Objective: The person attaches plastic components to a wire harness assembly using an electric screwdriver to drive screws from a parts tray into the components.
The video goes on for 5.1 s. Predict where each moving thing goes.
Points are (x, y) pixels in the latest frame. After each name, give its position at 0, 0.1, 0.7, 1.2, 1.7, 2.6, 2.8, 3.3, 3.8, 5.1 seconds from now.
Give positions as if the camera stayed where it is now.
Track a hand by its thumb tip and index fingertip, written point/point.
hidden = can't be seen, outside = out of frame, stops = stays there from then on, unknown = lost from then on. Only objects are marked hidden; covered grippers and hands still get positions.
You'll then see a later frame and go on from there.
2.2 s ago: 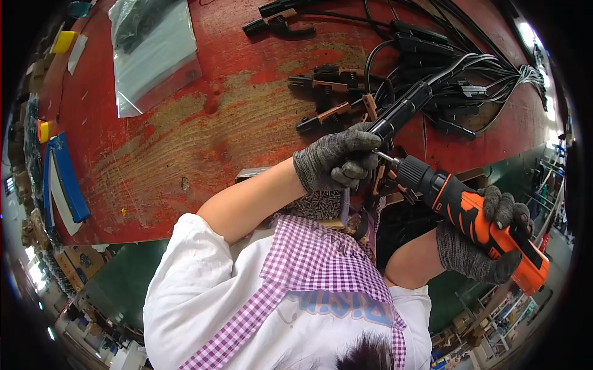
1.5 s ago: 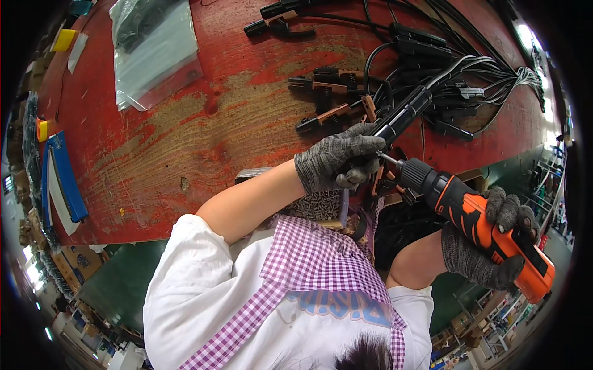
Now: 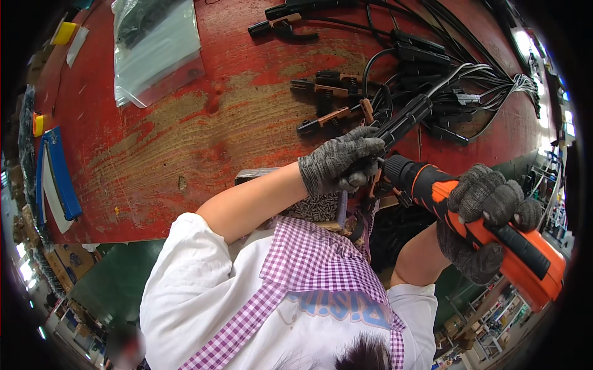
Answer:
orange and black electric screwdriver: (473, 217) (472, 216) (482, 248) (462, 243) (458, 245) (451, 237) (454, 240) (444, 219) (427, 215) (407, 223)
black electrode holder clamp with cable: (389, 132) (389, 131) (392, 133) outside outside outside outside hidden hidden hidden
black electrode holder clamp with cable: (281, 25) (281, 25) (281, 25) (281, 25) (297, 10) (418, 225) (420, 226) (407, 202) (379, 149) (349, 125)
left hand: (379, 141)/(383, 139) (377, 141)/(382, 138) (378, 151)/(378, 138) outside (309, 11)/(303, 10) (448, 85)/(439, 96) (469, 103)/(451, 74) (430, 128)/(427, 139) (381, 132)/(393, 147) (345, 125)/(357, 123)
right hand: (497, 267)/(524, 227) (484, 252)/(521, 203) (480, 281)/(504, 253) (469, 245)/(478, 226) (464, 247)/(472, 228) (445, 256)/(443, 231) (443, 258)/(444, 230) (439, 234)/(433, 202) (437, 212)/(432, 184) (424, 246)/(444, 204)

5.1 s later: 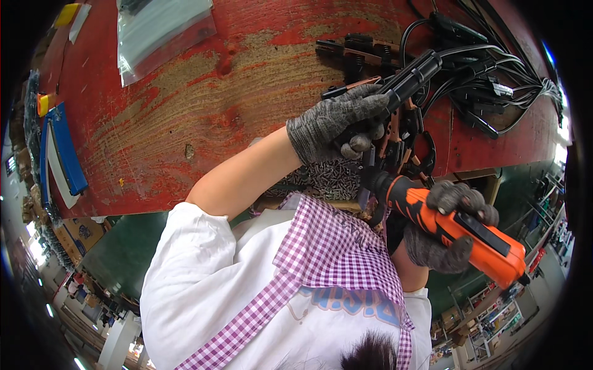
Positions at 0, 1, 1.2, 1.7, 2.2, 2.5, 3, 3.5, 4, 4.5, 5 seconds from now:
orange and black electric screwdriver: (445, 222) (435, 204) (444, 213) (489, 219) (493, 208) (487, 205) (490, 206) (492, 206) (488, 208) (485, 202) (501, 250)
black electrode holder clamp with cable: (389, 98) (380, 92) (380, 94) (386, 96) (389, 95) (389, 94) (388, 92) (389, 99) (387, 103) (392, 108) (438, 74)
left hand: (382, 97)/(393, 98) (379, 94)/(388, 100) (378, 89)/(387, 105) (374, 87)/(386, 117) (380, 96)/(387, 113) (385, 115)/(392, 108) (385, 108)/(389, 111) (385, 99)/(389, 109) (381, 100)/(389, 117) (382, 105)/(385, 123) (379, 106)/(384, 51)
right hand: (459, 252)/(485, 208) (434, 214)/(459, 179) (466, 232)/(481, 201) (526, 294)/(548, 254) (529, 273)/(548, 228) (526, 271)/(547, 221) (528, 271)/(550, 221) (512, 267)/(547, 211) (502, 256)/(536, 213) (502, 243)/(526, 214) (512, 277)/(525, 252)

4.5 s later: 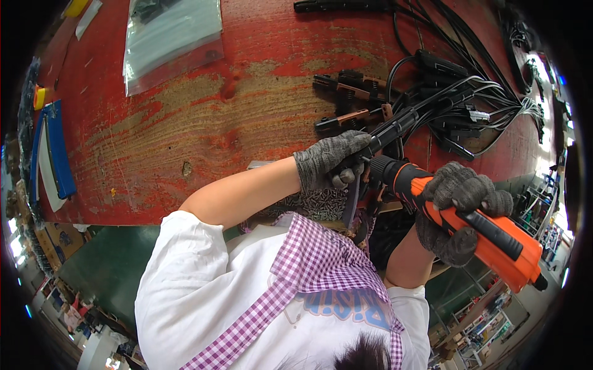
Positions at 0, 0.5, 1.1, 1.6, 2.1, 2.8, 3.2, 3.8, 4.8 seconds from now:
orange and black electric screwdriver: (456, 215) (476, 254) (452, 255) (446, 257) (443, 245) (445, 241) (440, 240) (442, 241) (447, 234)
black electrode holder clamp with cable: (376, 142) (421, 117) outside stops
black electrode holder clamp with cable: hidden hidden hidden (467, 77) (344, 44) (326, 37) stops
black electrode holder clamp with cable: hidden hidden hidden hidden (388, 100) (388, 100) (388, 100) (390, 106) (382, 201)
left hand: (366, 137)/(369, 153) (366, 140)/(372, 90) (384, 31)/(386, 25) (439, 73)/(437, 64) (327, 52)/(327, 17) (366, 49)/(357, 22) (353, 80)/(362, 58) (401, 81)/(391, 65) (467, 129)/(463, 105)
right hand: (474, 247)/(495, 221) (489, 276)/(499, 254) (454, 256)/(463, 240) (448, 258)/(457, 244) (447, 244)/(454, 227) (447, 239)/(456, 223) (444, 238)/(452, 223) (445, 240)/(453, 222) (440, 246)/(443, 215)

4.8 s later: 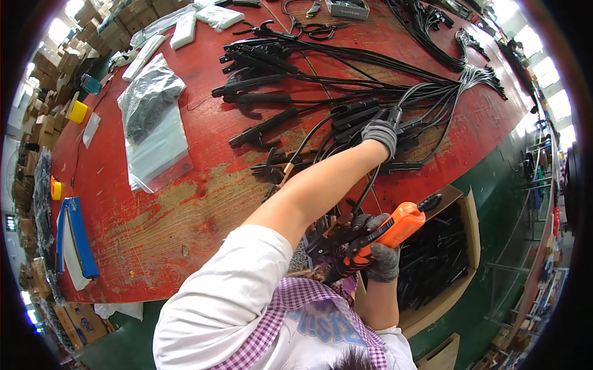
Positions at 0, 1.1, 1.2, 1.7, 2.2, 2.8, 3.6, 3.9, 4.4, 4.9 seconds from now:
orange and black electric screwdriver: (382, 239) (345, 253) (341, 249) (328, 241) (344, 247) (372, 213) (358, 214) (364, 216) (381, 216) (417, 239)
black electrode holder clamp with cable: (332, 239) (304, 183) (298, 183) (301, 191) (304, 193) (305, 189) (308, 191) (309, 194) (311, 192) (305, 171)
left hand: (397, 144)/(386, 126) (294, 176)/(316, 184) (288, 174)/(313, 189) (298, 190)/(307, 199) (294, 187)/(306, 201) (293, 185)/(308, 202) (300, 191)/(314, 203) (303, 193)/(313, 204) (306, 192)/(317, 203) (296, 186)/(299, 175)
right hand: (375, 251)/(373, 225) (354, 260)/(362, 233) (343, 259)/(349, 232) (327, 245)/(334, 222) (367, 254)/(379, 225) (422, 217)/(416, 185) (389, 220)/(399, 185) (390, 229)/(390, 195) (397, 218)/(404, 193) (447, 253)/(456, 225)

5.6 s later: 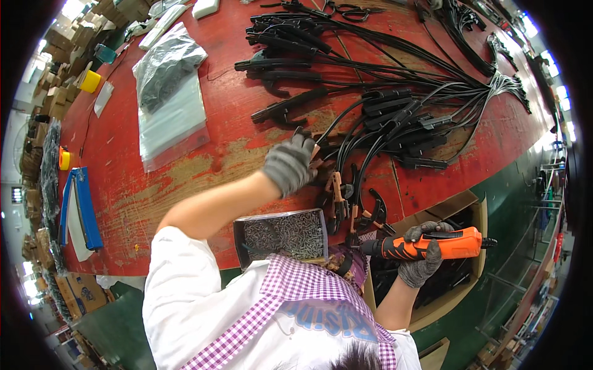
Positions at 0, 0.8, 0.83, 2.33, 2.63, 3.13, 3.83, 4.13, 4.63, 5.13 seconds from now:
orange and black electric screwdriver: (428, 246) (393, 231) (394, 232) (387, 222) (371, 239) (348, 231) (352, 238) (394, 235) (398, 215) (402, 217)
black electrode holder clamp with cable: (306, 159) (349, 197) (352, 199) (329, 173) (322, 169) (317, 173) (318, 176) (325, 177) (323, 176) (328, 176)
left hand: (314, 174)/(307, 144) (330, 199)/(357, 192) (335, 206)/(361, 199) (331, 160)/(342, 175) (312, 160)/(331, 169) (318, 170)/(328, 178) (316, 169)/(325, 184) (316, 168)/(330, 182) (318, 170)/(329, 189) (322, 174)/(328, 187)
right hand: (432, 244)/(443, 225) (396, 237)/(394, 207) (399, 240)/(396, 210) (395, 212)/(390, 196) (381, 241)/(390, 216) (346, 232)/(360, 209) (369, 245)/(379, 216) (444, 257)/(449, 219) (445, 229)/(447, 195) (446, 235)/(450, 198)

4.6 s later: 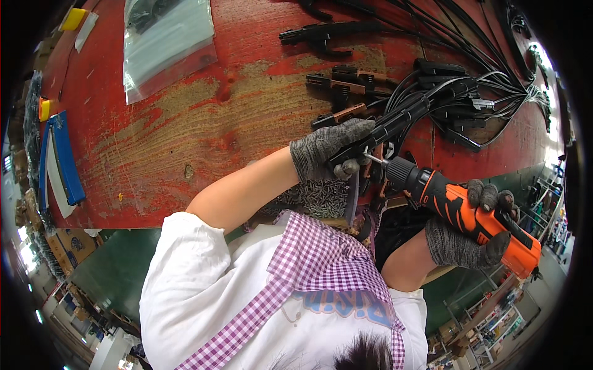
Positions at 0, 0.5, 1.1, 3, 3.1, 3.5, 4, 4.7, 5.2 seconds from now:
orange and black electric screwdriver: (463, 213) (468, 217) (464, 212) (456, 234) (446, 222) (453, 226) (441, 217) (424, 236) (407, 221)
black electrode holder clamp with cable: (380, 132) (385, 134) (379, 135) outside outside outside hidden hidden hidden
black electrode holder clamp with cable: hidden hidden hidden (378, 136) (396, 150) (423, 199) (403, 179) (373, 125) (371, 122)
left hand: (374, 122)/(380, 149) (377, 129)/(378, 146) (374, 132)/(376, 146) (392, 119)/(385, 121) (410, 142)/(406, 138) (453, 95)/(435, 87) (429, 131)/(426, 138) (373, 115)/(382, 134) (360, 115)/(384, 137)
right hand: (506, 250)/(514, 214) (505, 257)/(516, 219) (481, 243)/(506, 206) (454, 235)/(464, 210) (448, 227)/(454, 200) (460, 237)/(457, 208) (450, 222)/(446, 194) (433, 247)/(445, 217) (406, 222)/(406, 200)

